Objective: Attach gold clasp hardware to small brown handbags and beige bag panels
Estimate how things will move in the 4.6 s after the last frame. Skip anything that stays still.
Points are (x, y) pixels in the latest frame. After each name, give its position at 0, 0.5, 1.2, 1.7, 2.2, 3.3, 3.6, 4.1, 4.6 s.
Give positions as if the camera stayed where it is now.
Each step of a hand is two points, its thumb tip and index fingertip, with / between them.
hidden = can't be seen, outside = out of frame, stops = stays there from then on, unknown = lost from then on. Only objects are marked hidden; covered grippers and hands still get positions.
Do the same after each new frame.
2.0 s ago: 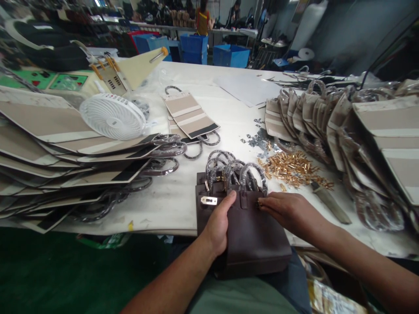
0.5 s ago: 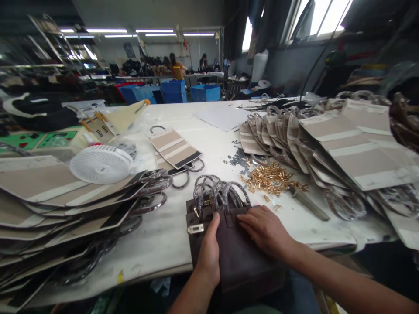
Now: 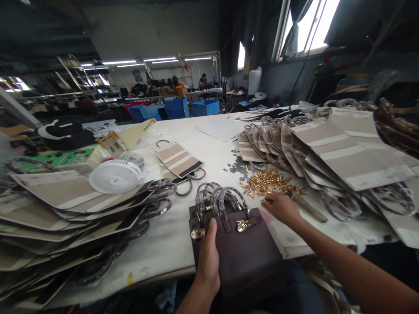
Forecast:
brown handbag panel with beige backing: (241, 256) (236, 265) (236, 271) (236, 268) (238, 269) (250, 256) (256, 256) (253, 253) (252, 252)
right hand: (265, 201)/(269, 205) (233, 233)/(235, 233) (227, 237)/(227, 231) (226, 235)/(222, 233) (228, 237)/(224, 232) (276, 209)/(275, 207) (283, 217)/(285, 218) (263, 234)/(259, 235) (268, 209)/(265, 213)

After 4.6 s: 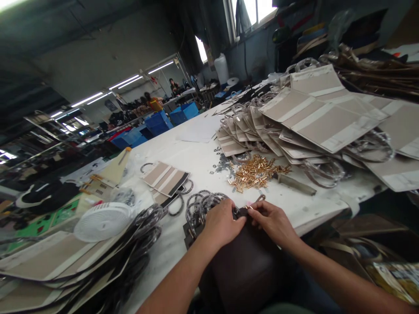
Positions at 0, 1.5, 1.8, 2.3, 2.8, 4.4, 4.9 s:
brown handbag panel with beige backing: (242, 260) (242, 276) (242, 277) (243, 277) (238, 273) (225, 257) (195, 202)
left hand: (242, 218)/(235, 208) (239, 225)/(236, 193) (239, 225)/(237, 195) (238, 224)/(238, 194) (236, 222)/(230, 199) (208, 226)/(209, 199) (166, 249)/(140, 230)
right hand: (248, 208)/(250, 212) (252, 224)/(244, 217) (252, 224)/(245, 220) (249, 223)/(244, 214) (249, 224)/(246, 222) (256, 248)/(260, 212) unknown

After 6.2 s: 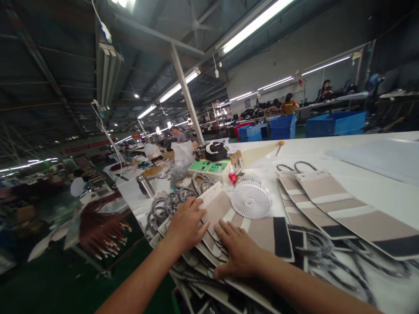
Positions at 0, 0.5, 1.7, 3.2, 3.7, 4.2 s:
small white fan: (251, 199) (253, 198) (265, 191) stops
clear plastic bag: hidden hidden hidden hidden outside (409, 231)
left hand: (207, 221)/(206, 213) (231, 189)/(228, 185) unknown
right hand: (214, 274)/(214, 224) (258, 198)/(263, 185) (228, 287)/(219, 234) (233, 285)/(224, 233) unknown

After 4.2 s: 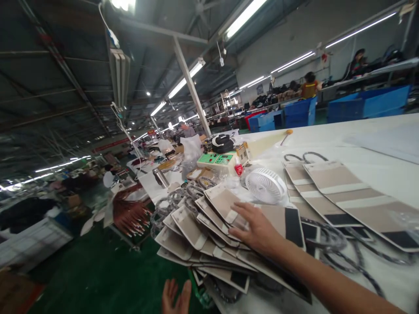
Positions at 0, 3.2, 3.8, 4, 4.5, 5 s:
clear plastic bag: (404, 218) outside outside outside outside outside
right hand: (234, 227)/(232, 204) outside outside outside outside outside

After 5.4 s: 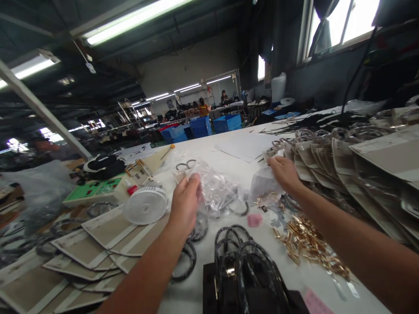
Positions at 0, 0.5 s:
clear plastic bag: (215, 192) (219, 252)
whitish plastic bag of hardware: (265, 186) (260, 193)
left hand: (202, 172)/(200, 181) (202, 242)/(204, 225)

